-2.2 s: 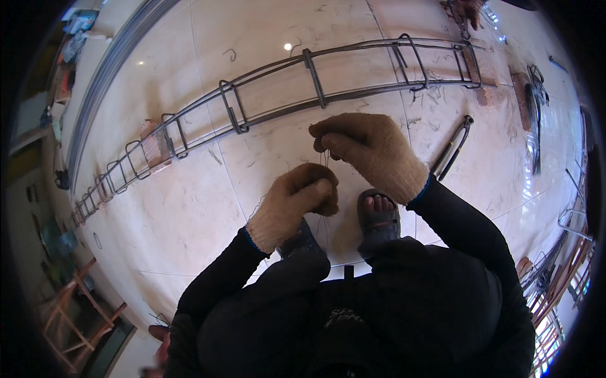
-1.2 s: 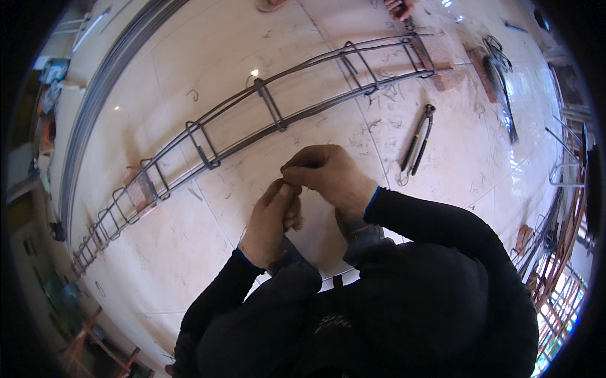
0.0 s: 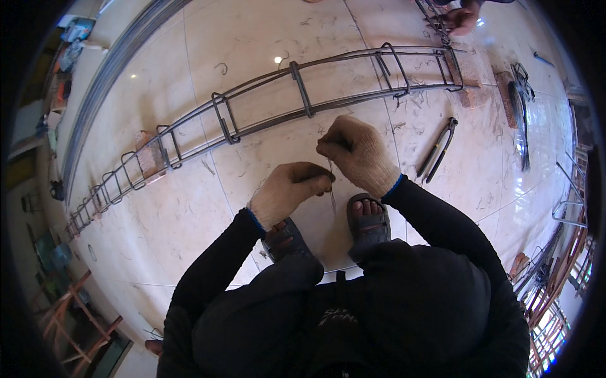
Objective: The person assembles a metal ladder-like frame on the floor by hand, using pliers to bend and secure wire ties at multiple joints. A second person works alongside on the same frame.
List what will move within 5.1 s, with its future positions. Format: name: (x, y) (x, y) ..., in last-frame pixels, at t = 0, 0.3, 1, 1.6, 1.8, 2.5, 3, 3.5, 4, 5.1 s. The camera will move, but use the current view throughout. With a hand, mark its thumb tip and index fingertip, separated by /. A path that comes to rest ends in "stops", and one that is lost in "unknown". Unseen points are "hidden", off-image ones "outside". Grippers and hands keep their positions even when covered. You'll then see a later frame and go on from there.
thin metal tie wire: (331, 174) (331, 182) (330, 162) (315, 132) (312, 122) (310, 114) (309, 114) (312, 117) (312, 117) (308, 112)
left hand: (325, 178)/(326, 175) (329, 166)/(332, 168) (332, 144)/(339, 151) (300, 121)/(291, 102) (308, 123)/(299, 113) (303, 116)/(301, 103) (303, 114)/(304, 109) (304, 116)/(306, 109) (302, 111)/(303, 106) (301, 111)/(302, 106)
right hand: (323, 147)/(330, 144) (319, 149)/(321, 136) (335, 162)/(333, 173) (316, 124)/(314, 130) (315, 122)/(313, 124) (315, 126)/(314, 121) (306, 118)/(309, 124) (316, 124)/(320, 124) (315, 121)/(318, 122) (310, 121)/(308, 126)

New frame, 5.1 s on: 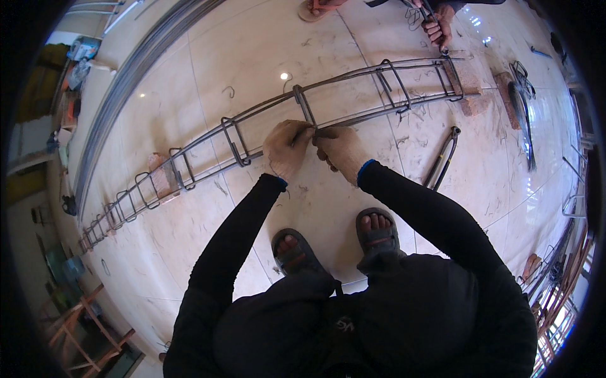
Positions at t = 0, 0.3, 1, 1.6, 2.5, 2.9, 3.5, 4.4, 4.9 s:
left hand: (309, 133)/(309, 129) (308, 144)/(312, 130) (308, 142)/(312, 134) (306, 135)/(309, 129) (309, 130)/(309, 128) (305, 128)/(306, 130) (310, 126)/(308, 133) (309, 149)/(302, 149) (305, 163)/(302, 153)
right hand: (318, 143)/(316, 147) (317, 144)/(314, 150) (318, 147)/(314, 126) (321, 141)/(322, 140) (322, 161)/(330, 139) (320, 155)/(328, 132) (316, 144)/(322, 135) (313, 140)/(311, 133) (319, 140)/(318, 129)

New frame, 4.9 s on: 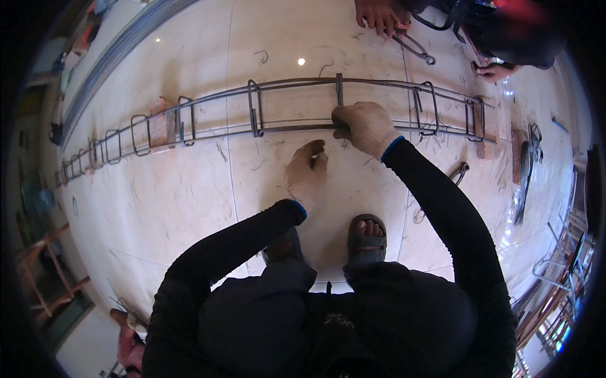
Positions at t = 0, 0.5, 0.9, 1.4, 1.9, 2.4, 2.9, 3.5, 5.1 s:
left hand: (318, 151)/(317, 140) (336, 132)/(334, 128) (339, 128)/(339, 137) (339, 134)/(338, 137) (332, 131)/(329, 141) (327, 128)/(319, 138) (323, 127)/(319, 137) (327, 127)/(324, 138) (329, 130)/(323, 144)
right hand: (339, 133)/(342, 121) (334, 133)/(340, 120) (346, 131)/(346, 113) (347, 134)/(340, 121) (344, 135)/(343, 123) (339, 137)/(340, 131) (362, 136)/(354, 123) (351, 134)/(340, 126) (334, 154)/(340, 150)

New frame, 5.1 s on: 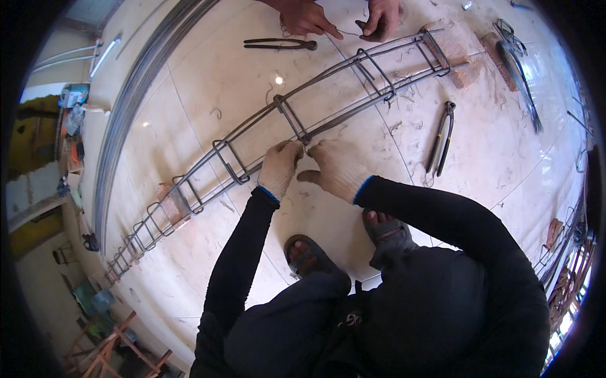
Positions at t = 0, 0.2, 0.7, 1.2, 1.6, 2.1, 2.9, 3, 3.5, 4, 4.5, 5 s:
thin metal tie wire: (305, 145) (307, 142) (306, 144) (305, 146) (304, 140) (302, 140) (298, 139) (300, 138) (297, 137) (296, 137) stops
left hand: (297, 143)/(299, 157) (295, 144)/(302, 148) (302, 148)/(309, 155) (305, 146)/(314, 145) (300, 137)/(307, 142) (298, 140)/(305, 148) (294, 136)/(297, 143) (297, 136)/(296, 143) (295, 140)/(296, 147) (294, 135)/(293, 142) (302, 137)/(298, 133) (293, 138)/(289, 121)
right hand: (310, 161)/(316, 154) (313, 135)/(321, 135) (312, 145)/(310, 140) (306, 137)/(313, 129) (316, 141)/(324, 136) (315, 142)/(315, 132) (310, 137)/(312, 136) (310, 137)/(312, 136) (308, 144)/(312, 139) (305, 137)/(312, 138) (308, 138)/(306, 142) (311, 133)/(308, 125)

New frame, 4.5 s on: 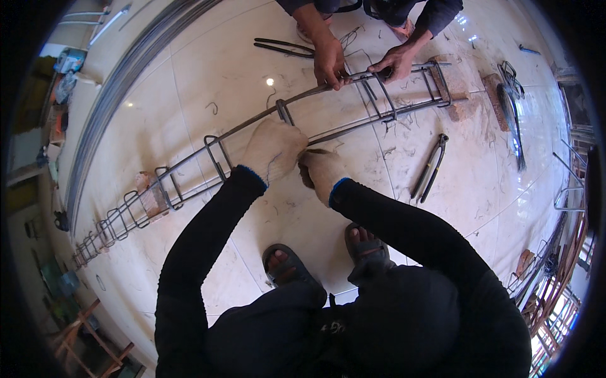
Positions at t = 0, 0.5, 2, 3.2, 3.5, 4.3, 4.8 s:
black long-handled pincer pliers: (430, 167) (430, 167) (430, 167) (433, 168) (385, 192) (313, 197) (295, 197)
left hand: (296, 150)/(292, 146) (289, 151)/(287, 133) (299, 151)/(307, 153) (305, 160)/(291, 145) (305, 153)/(295, 150) (307, 151)/(302, 142) (308, 151)/(305, 140)
right hand: (301, 152)/(298, 155) (307, 148)/(305, 140) (303, 139)/(308, 138) (426, 177)/(430, 177) (396, 201)/(387, 189) (346, 199)/(331, 190) (341, 214)/(326, 199)

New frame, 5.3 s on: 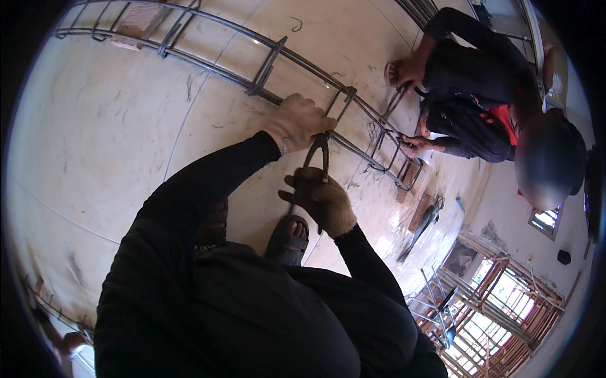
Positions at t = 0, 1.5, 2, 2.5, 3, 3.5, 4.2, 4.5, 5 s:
black long-handled pincer pliers: (316, 170) (342, 173) (336, 175) (335, 175) (331, 175) (332, 173) (336, 177) (336, 171) (331, 168)
left hand: (320, 135)/(326, 126) (323, 136)/(325, 125) (322, 136)/(325, 125) (322, 136)/(324, 125) (325, 150)/(324, 156) (348, 163)/(337, 174) (332, 145)/(335, 160) (309, 144)/(318, 155) (306, 147)/(313, 154)
right hand: (315, 196)/(304, 174) (358, 180)/(335, 164) (337, 171)/(328, 164) (339, 168)/(333, 166) (337, 171)/(331, 167) (323, 193)/(327, 199) (335, 192)/(317, 184) (333, 199)/(322, 177) (327, 201)/(318, 179)

